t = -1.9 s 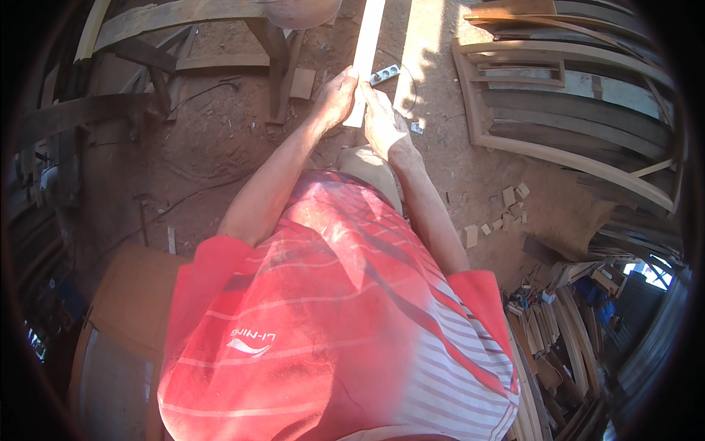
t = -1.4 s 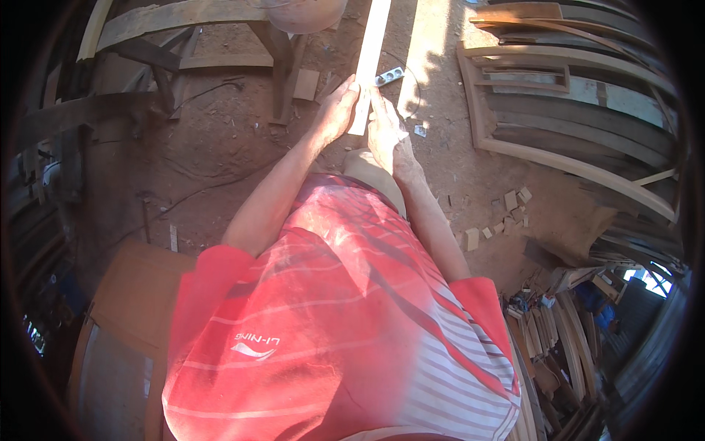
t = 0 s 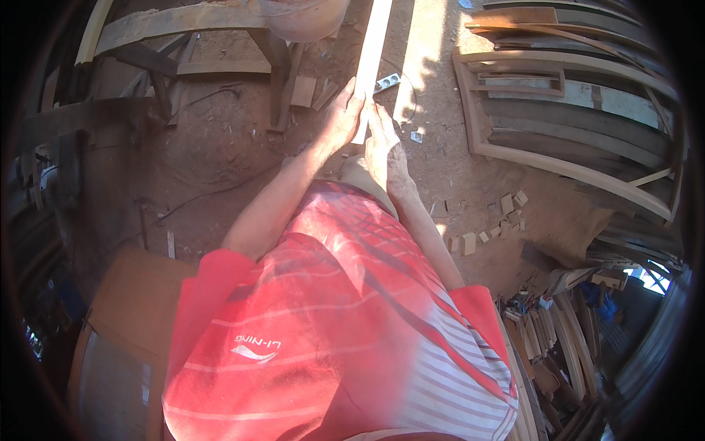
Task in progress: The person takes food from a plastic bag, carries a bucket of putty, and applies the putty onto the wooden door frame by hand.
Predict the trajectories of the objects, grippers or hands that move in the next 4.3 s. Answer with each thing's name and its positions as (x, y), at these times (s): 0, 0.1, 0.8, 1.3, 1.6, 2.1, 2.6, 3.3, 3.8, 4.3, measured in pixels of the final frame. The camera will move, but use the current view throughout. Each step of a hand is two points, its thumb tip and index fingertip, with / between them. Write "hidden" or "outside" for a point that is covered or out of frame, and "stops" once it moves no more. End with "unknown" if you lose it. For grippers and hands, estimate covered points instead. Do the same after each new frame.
left hand: (357, 93)/(356, 81) (349, 91)/(353, 82) (352, 95)/(349, 85) (355, 93)/(354, 83) (351, 97)/(349, 80) (356, 103)/(346, 83) (352, 94)/(340, 78) (350, 116)/(341, 98) (358, 113)/(348, 87) (352, 113)/(346, 92)
right hand: (374, 136)/(371, 104) (372, 133)/(368, 103) (378, 126)/(372, 93) (376, 128)/(366, 97) (384, 124)/(371, 96) (380, 125)/(366, 102) (379, 137)/(366, 111) (375, 147)/(365, 113) (375, 149)/(366, 116) (374, 142)/(366, 111)

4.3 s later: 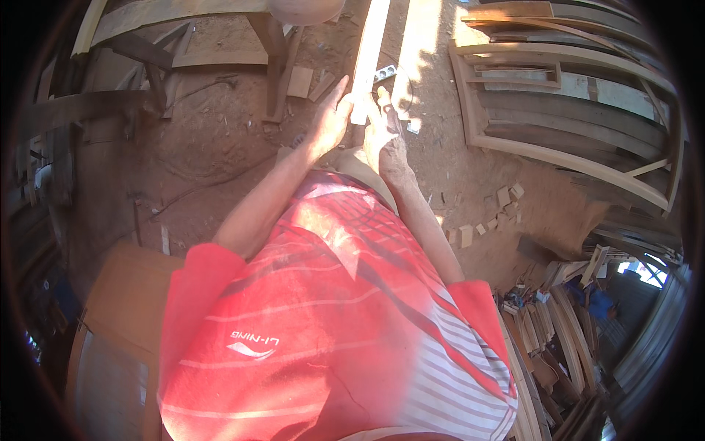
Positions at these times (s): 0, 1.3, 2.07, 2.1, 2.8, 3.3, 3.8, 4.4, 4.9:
left hand: (352, 99)/(345, 79) (352, 99)/(352, 82) (356, 100)/(355, 84) (354, 100)/(354, 83) (356, 100)/(354, 83) (369, 97)/(359, 74) (343, 92)/(323, 76) (305, 99)/(316, 100) (315, 94)/(330, 95)
right hand: (374, 129)/(366, 96) (374, 136)/(368, 100) (372, 140)/(363, 110) (371, 138)/(362, 108) (375, 129)/(365, 101) (394, 121)/(394, 96) (418, 84)/(416, 82) (411, 52)/(411, 51) (413, 168)/(415, 173)

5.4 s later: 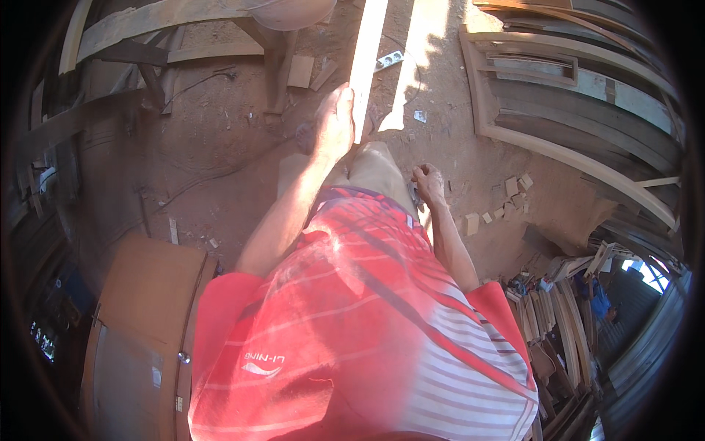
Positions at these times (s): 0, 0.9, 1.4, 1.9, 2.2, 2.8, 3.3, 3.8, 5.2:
small lump of brown putty: hidden hidden hidden hidden hidden outside (377, 88) (375, 88) (381, 78)
left hand: (347, 91)/(353, 87) (328, 102)/(334, 104) (357, 89)/(358, 80) (284, 49)/(315, 38) (256, 34)/(292, 16) (349, 83)/(331, 72) (389, 107)/(358, 83) stops
right hand: (416, 171)/(418, 173) (420, 100)/(419, 98) outside (290, 20)/(288, 16) (287, 19)/(286, 14) outside (388, 88)/(377, 82) (385, 91)/(377, 88) (395, 84)/(379, 76)

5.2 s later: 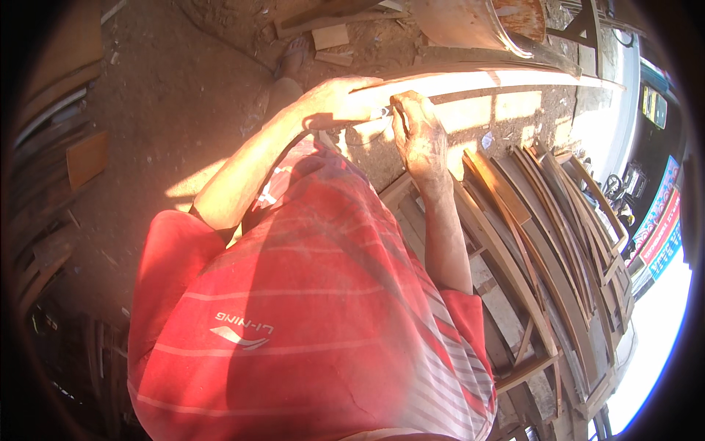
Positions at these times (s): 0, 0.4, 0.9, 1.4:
left hand: (372, 116)/(377, 82) (377, 102)/(376, 84) stops
right hand: (395, 115)/(396, 98) (378, 129)/(384, 96) (376, 127)/(385, 95) (381, 132)/(382, 98)

